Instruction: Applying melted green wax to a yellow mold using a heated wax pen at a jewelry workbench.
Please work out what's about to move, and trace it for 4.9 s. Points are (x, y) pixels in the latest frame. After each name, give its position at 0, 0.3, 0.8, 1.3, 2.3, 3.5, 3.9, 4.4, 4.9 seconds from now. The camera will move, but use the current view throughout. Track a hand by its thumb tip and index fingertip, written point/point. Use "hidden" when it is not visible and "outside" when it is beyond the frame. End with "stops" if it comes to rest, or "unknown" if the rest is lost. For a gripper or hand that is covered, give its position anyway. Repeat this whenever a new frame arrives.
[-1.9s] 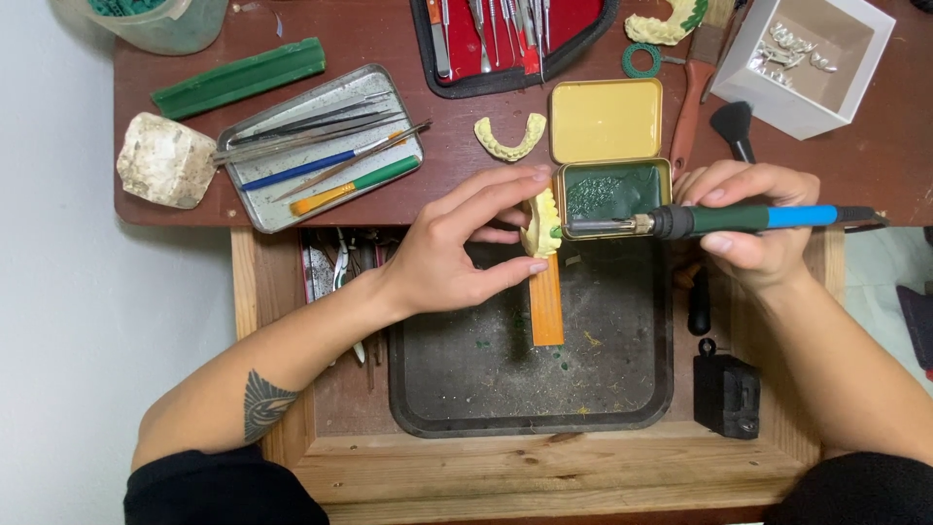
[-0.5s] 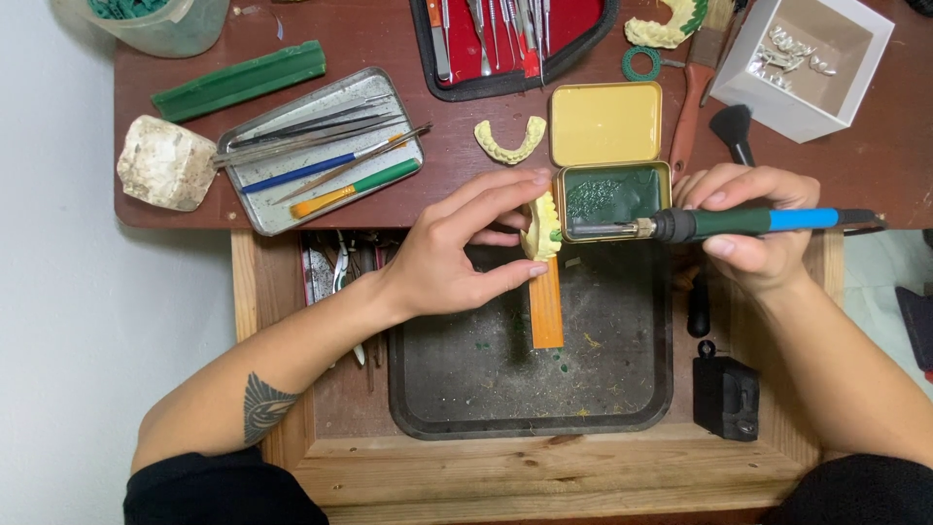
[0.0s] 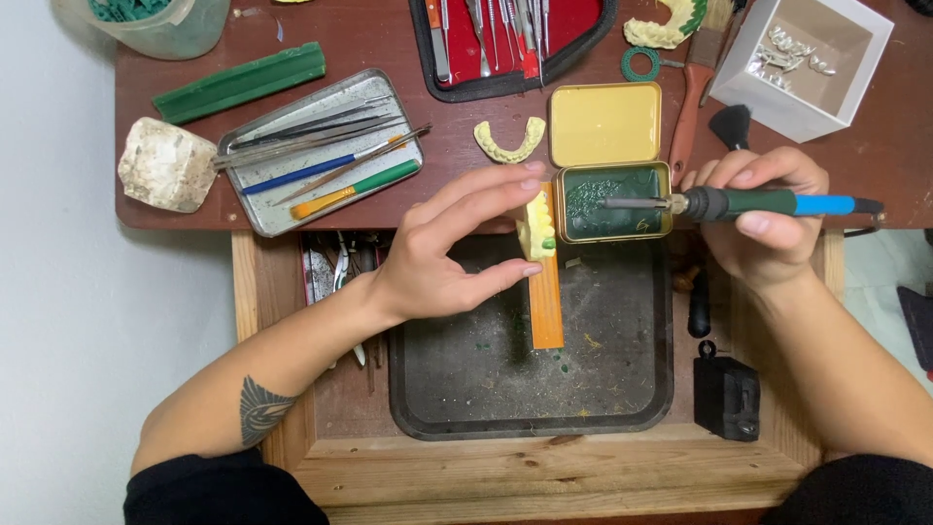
yellow dental mold with green wax: (538, 227) (535, 235) (532, 254) (527, 257) (535, 242) stops
left hand: (540, 260)/(534, 190) (538, 261)/(528, 212) (534, 266)/(518, 241) (533, 272)/(511, 256) (541, 259)/(530, 241) stops
right hand: (742, 221)/(739, 186) (748, 210)/(747, 179) (752, 210)/(746, 182) (749, 213)/(744, 182) (711, 200)/(722, 188) (716, 194)/(722, 188) (719, 191)/(726, 182) (718, 190)/(726, 182) (734, 212)/(733, 190)

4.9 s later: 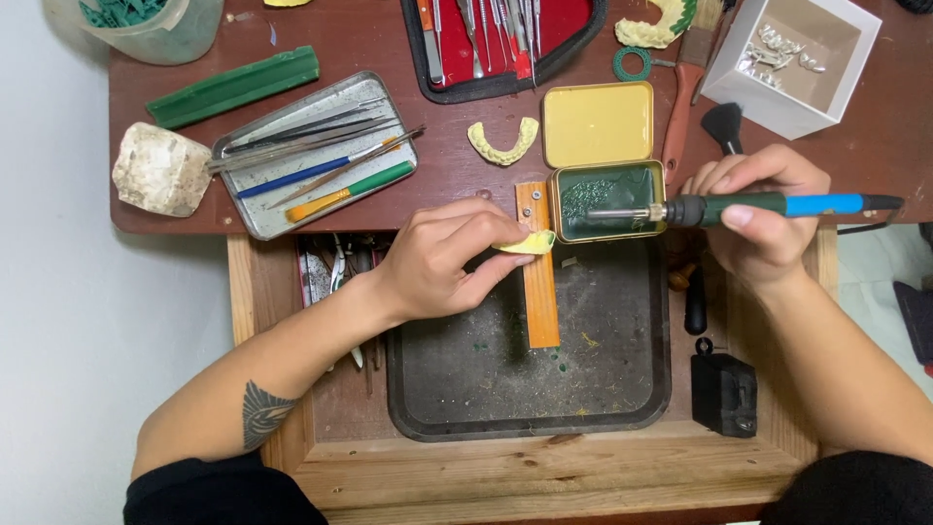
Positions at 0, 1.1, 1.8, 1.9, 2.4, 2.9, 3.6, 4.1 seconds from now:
green and blue heated wax pen: (738, 209) (717, 222) stops
right hand: (727, 210)/(726, 188) (698, 240)/(698, 205) stops

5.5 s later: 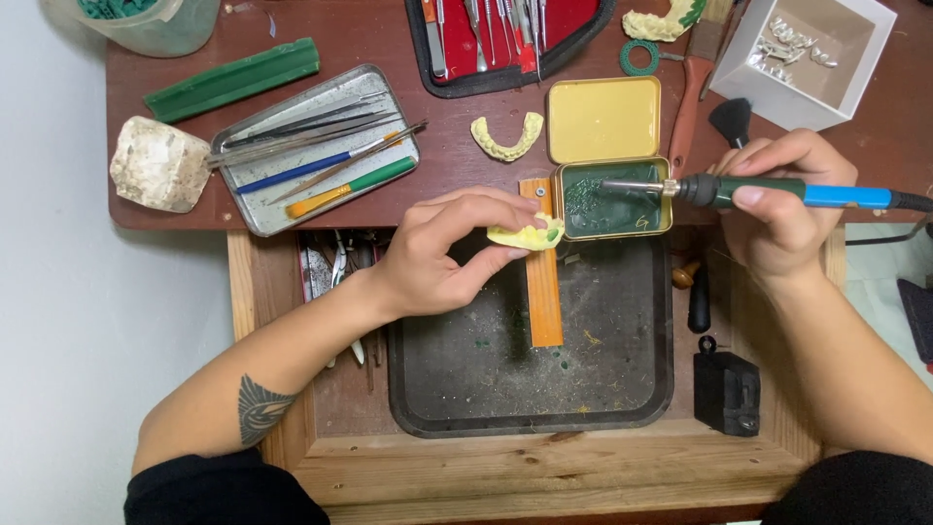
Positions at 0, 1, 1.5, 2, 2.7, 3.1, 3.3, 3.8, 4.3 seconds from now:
green and blue heated wax pen: (755, 191) (744, 190) (744, 190) (750, 191) (727, 216) stops
right hand: (741, 189)/(748, 173) (723, 184)/(739, 176) (725, 183)/(738, 178) (737, 184)/(745, 175) (713, 229)/(710, 197) stops

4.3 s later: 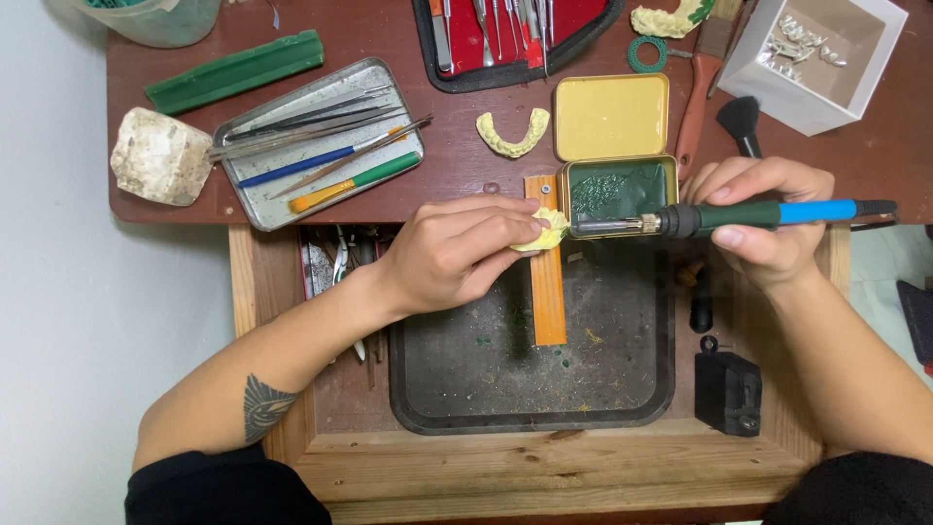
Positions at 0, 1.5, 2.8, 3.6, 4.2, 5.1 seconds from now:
yellow dental mold with green wax: (550, 230) (549, 231) (536, 262) (543, 227) stops
green and blue heated wax pen: (735, 216) (735, 217) (761, 184) (737, 213) stops
left hand: (528, 243)/(530, 237) (528, 243)/(530, 237) (531, 281)/(516, 252) (530, 240)/(528, 217) stops
right hand: (718, 232)/(719, 198) (717, 236)/(718, 199) (761, 198)/(752, 168) (715, 236)/(725, 195) stops

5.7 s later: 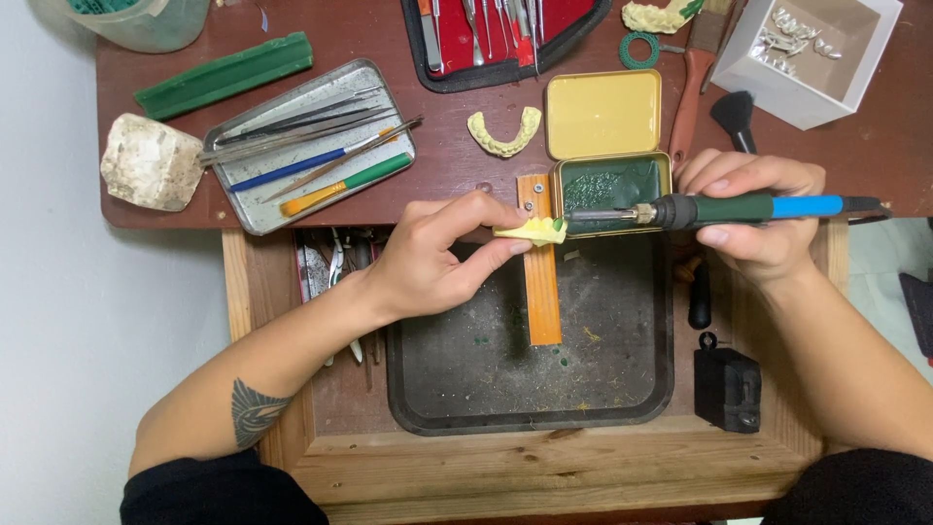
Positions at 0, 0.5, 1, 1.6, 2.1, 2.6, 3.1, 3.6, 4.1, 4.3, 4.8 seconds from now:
yellow dental mold with green wax: (535, 230) (535, 231) (535, 231) (537, 241) (549, 221) (533, 199) (476, 147) (468, 178) (471, 151) (477, 172) (486, 191)
green and blue heated wax pen: (726, 209) (728, 210) (730, 211) (744, 189) stops
left hand: (523, 246)/(521, 223) (523, 246)/(521, 223) (523, 246)/(521, 223) (523, 253)/(522, 237) (519, 256)/(519, 253) (500, 251)/(514, 251) (464, 188)/(454, 165) (485, 216)/(415, 234) (494, 211)/(466, 129) (477, 177)/(462, 153) (487, 201)/(457, 170)
right hand: (704, 236)/(714, 193) (705, 238)/(716, 193) (708, 240)/(715, 195) (734, 211)/(741, 173) (738, 205)/(741, 168) (736, 203)/(740, 168) (735, 205)/(740, 169) (733, 206)/(737, 172) (734, 203)/(740, 167) stops

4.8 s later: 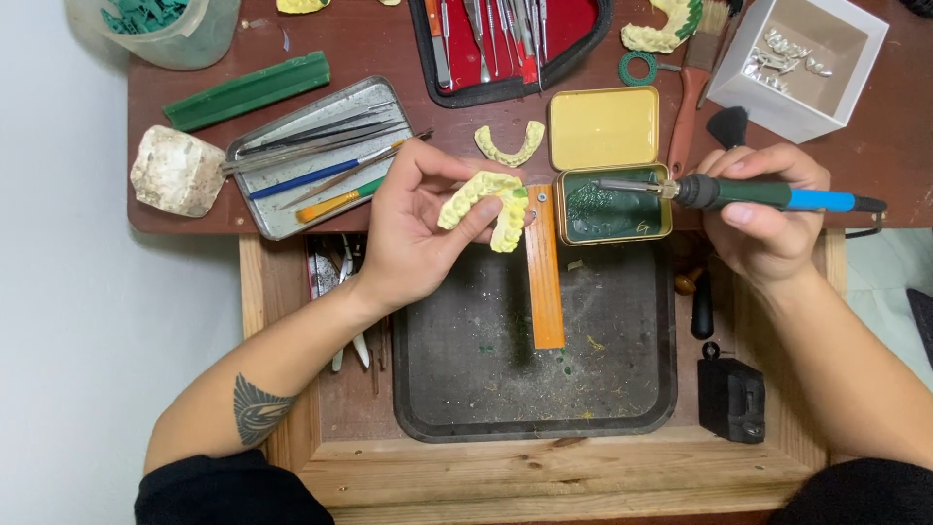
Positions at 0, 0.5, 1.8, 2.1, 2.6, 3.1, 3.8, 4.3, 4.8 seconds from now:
yellow dental mold with green wax: (493, 198) (529, 230) (539, 240) stops
green and blue heated wax pen: (739, 194) (749, 198) (735, 199) (735, 200) (740, 212) (721, 216) stops
left hand: (494, 208)/(467, 178) (519, 234)/(521, 204) (536, 255)/(535, 225) (534, 255)/(534, 225) (535, 253)/(525, 231) stops
right hand: (727, 209)/(734, 178) (724, 200)/(740, 183) (707, 194)/(726, 185) (707, 193)/(726, 185) (724, 224)/(723, 194) (699, 230)/(703, 199) stops

